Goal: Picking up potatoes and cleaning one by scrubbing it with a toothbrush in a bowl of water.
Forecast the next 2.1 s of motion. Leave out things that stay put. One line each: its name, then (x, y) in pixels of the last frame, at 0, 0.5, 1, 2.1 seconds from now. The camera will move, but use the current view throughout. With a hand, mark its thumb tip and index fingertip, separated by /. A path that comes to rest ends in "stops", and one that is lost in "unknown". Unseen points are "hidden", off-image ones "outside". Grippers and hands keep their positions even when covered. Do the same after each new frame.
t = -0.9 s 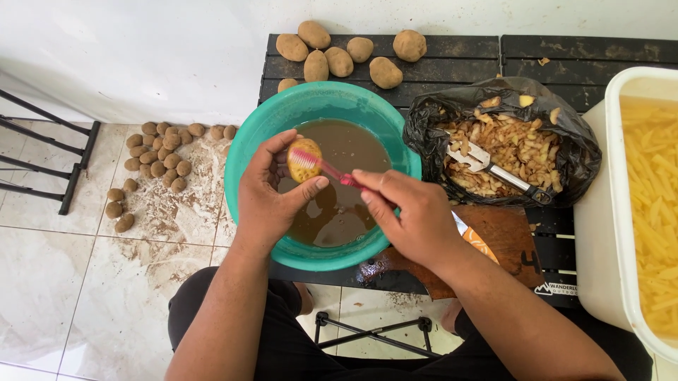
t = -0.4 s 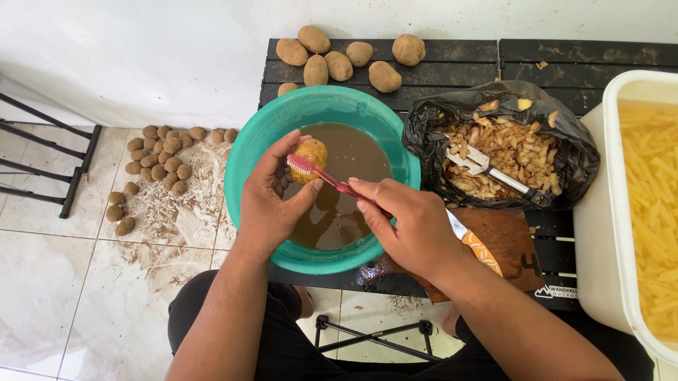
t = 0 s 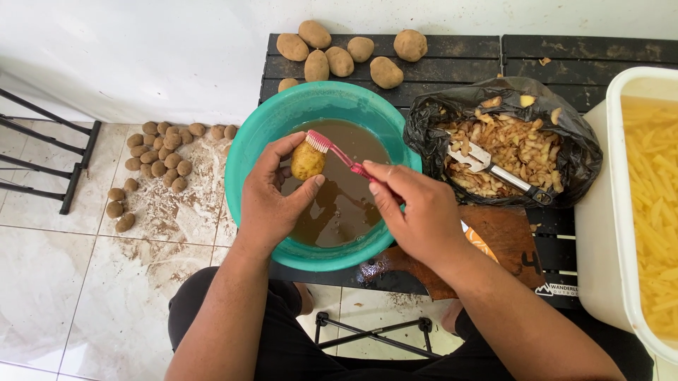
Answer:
pink toothbrush: (355, 167) (347, 177) stops
left hand: (323, 178)/(302, 135) (324, 175)/(299, 137) (316, 177)/(286, 140) (321, 176)/(291, 141)

